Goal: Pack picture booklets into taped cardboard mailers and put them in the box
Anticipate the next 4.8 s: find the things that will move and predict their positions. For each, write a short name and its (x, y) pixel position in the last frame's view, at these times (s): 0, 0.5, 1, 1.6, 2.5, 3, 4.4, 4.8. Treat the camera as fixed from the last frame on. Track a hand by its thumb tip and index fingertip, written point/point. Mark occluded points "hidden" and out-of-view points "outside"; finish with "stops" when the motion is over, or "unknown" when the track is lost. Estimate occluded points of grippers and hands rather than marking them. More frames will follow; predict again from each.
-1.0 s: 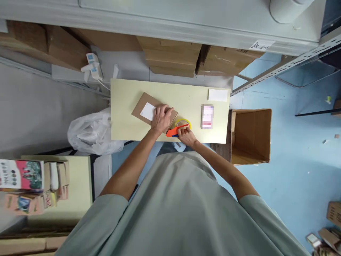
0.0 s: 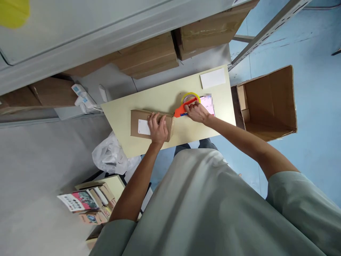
small brown cardboard mailer: (152, 125) (151, 125) (143, 128) (143, 126) (143, 125) (137, 122) (144, 123) (144, 124)
orange and blue tape dispenser: (186, 106) (183, 107) (173, 122) (165, 133) (167, 97) (167, 122) (174, 103) (166, 97)
left hand: (164, 122)/(165, 115) (166, 124)/(168, 118) (145, 119)/(132, 114) (151, 117)/(151, 109) (153, 117)/(154, 110) (153, 122)/(151, 113) (162, 126)/(161, 119) (161, 126)/(160, 118)
right hand: (186, 112)/(185, 107) (187, 110)/(180, 108) (178, 124)/(170, 122) (168, 134)/(165, 135) (168, 104)/(167, 98) (172, 127)/(168, 125) (177, 108)/(174, 106) (164, 105)/(163, 103)

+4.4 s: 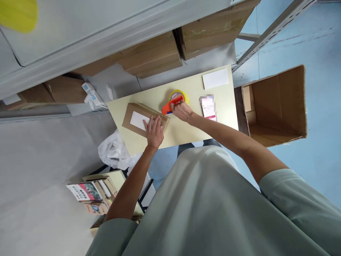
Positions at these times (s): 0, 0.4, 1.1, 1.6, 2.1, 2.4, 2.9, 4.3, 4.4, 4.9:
small brown cardboard mailer: (145, 122) (145, 122) (131, 128) (84, 173) (140, 126) (144, 129) (147, 131) (151, 129) (153, 128) (164, 117)
orange and blue tape dispenser: (175, 103) (167, 97) (149, 68) outside outside stops
left hand: (162, 126)/(162, 118) (161, 125)/(161, 117) (154, 121)/(154, 112) (36, 117)/(51, 111) (123, 113)/(114, 104) (133, 110)/(128, 105) (131, 131)/(136, 131) (135, 129)/(140, 132) (135, 128)/(140, 131) (151, 134)/(152, 128)
right hand: (178, 108)/(175, 106) (165, 105)/(164, 102) (132, 85)/(155, 71) outside (162, 116)/(172, 113) (163, 125)/(163, 127) (167, 132)/(172, 129) (168, 128)/(169, 131) (168, 127)/(171, 131) (183, 127)/(182, 119)

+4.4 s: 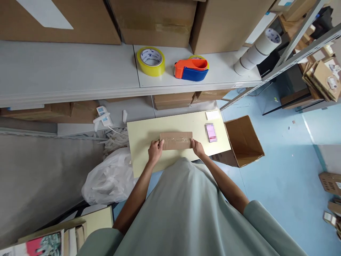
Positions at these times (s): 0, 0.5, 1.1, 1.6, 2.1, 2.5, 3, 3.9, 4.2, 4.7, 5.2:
small brown cardboard mailer: (176, 141) (184, 134) stops
white adhesive label: (213, 115) (213, 115) (213, 115) (213, 115) (213, 113) (217, 110) (221, 109) (228, 114) (238, 116) (236, 115) (228, 122)
left hand: (162, 141)/(163, 145) (171, 148)/(171, 143) (200, 126)/(198, 121) (206, 121)/(202, 114) unknown
right hand: (191, 138)/(188, 145) (200, 140)/(196, 136) (220, 121)/(217, 121) (215, 116)/(214, 116) (217, 115)/(215, 115) (216, 115)/(214, 113) (226, 110)/(221, 113) (233, 116)/(229, 121) (240, 118)/(236, 123) (245, 117)/(240, 123) (238, 121)/(235, 128)

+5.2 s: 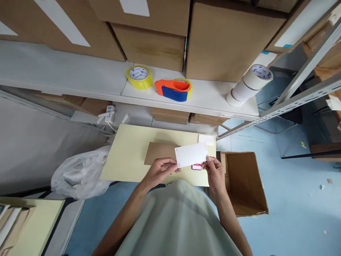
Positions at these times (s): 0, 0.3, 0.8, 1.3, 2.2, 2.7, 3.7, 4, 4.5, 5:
white adhesive label: (191, 154) (169, 157) (135, 163) (101, 182) (90, 189) (86, 189) (85, 184) (105, 166) (121, 153) (110, 160)
label backing paper: hidden hidden hidden hidden hidden hidden hidden (94, 172) (101, 156) (101, 165)
left hand: (179, 165)/(178, 168) (153, 171)/(154, 174) (116, 178)/(123, 181) (99, 181)/(108, 186) (87, 182)/(100, 185) (85, 182)/(93, 185) (83, 178)/(92, 180) (96, 170)/(101, 172) (98, 157)/(112, 152) (106, 163)/(117, 160)
right hand: (208, 157)/(205, 164) (185, 158)/(185, 166) (148, 164)/(154, 165) (95, 188)/(87, 185) (88, 184)/(91, 183) (79, 185)/(84, 185) (78, 179)/(86, 179) (110, 165)/(115, 167) (118, 156)/(125, 158) (110, 163)/(116, 165)

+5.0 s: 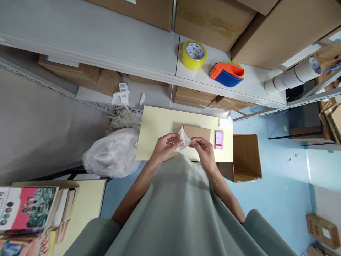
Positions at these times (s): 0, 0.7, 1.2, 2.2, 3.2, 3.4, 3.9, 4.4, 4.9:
white adhesive label: (184, 138) (199, 138) (207, 143) (213, 140) (210, 142) (209, 142) (200, 136) (197, 137) (196, 137)
label backing paper: (174, 143) (106, 119) hidden hidden hidden hidden hidden hidden hidden
left hand: (184, 140)/(181, 138) (110, 125)/(102, 121) (196, 138)/(189, 135) (210, 139)/(203, 140) (205, 140)/(200, 141) (203, 140)/(197, 141) (195, 134)/(190, 136) (189, 135)/(188, 137) (188, 136)/(187, 137)
right hand: (192, 141)/(191, 143) (206, 139)/(204, 142) (215, 143)/(212, 145) (222, 145)/(219, 147) (220, 145)/(219, 148) (218, 145)/(217, 148) (209, 137)/(208, 142) (205, 138)/(203, 140) (204, 138)/(203, 141)

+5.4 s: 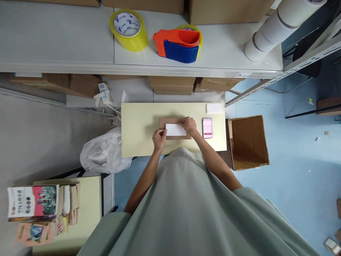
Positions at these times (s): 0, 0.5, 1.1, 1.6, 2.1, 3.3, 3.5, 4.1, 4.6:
small brown cardboard mailer: (175, 129) (175, 129) (175, 129) (175, 129) (177, 129) (177, 143) (179, 148) (235, 143) (262, 148)
white adhesive label: (176, 129) (173, 130) (171, 130) (170, 130) (177, 130) (177, 142) (180, 147) (234, 141) (262, 146)
left hand: (166, 129)/(166, 131) (166, 130)/(167, 131) (164, 130)/(165, 132) (168, 134)/(164, 132) (172, 135)/(165, 134) unknown
right hand: (181, 125)/(181, 126) (170, 131)/(172, 132) (168, 129)/(172, 130) (170, 131)/(172, 133) (185, 124)/(186, 131) (193, 142)/(193, 141) (196, 150)/(195, 148) (251, 154)/(247, 147) (269, 159)/(263, 157)

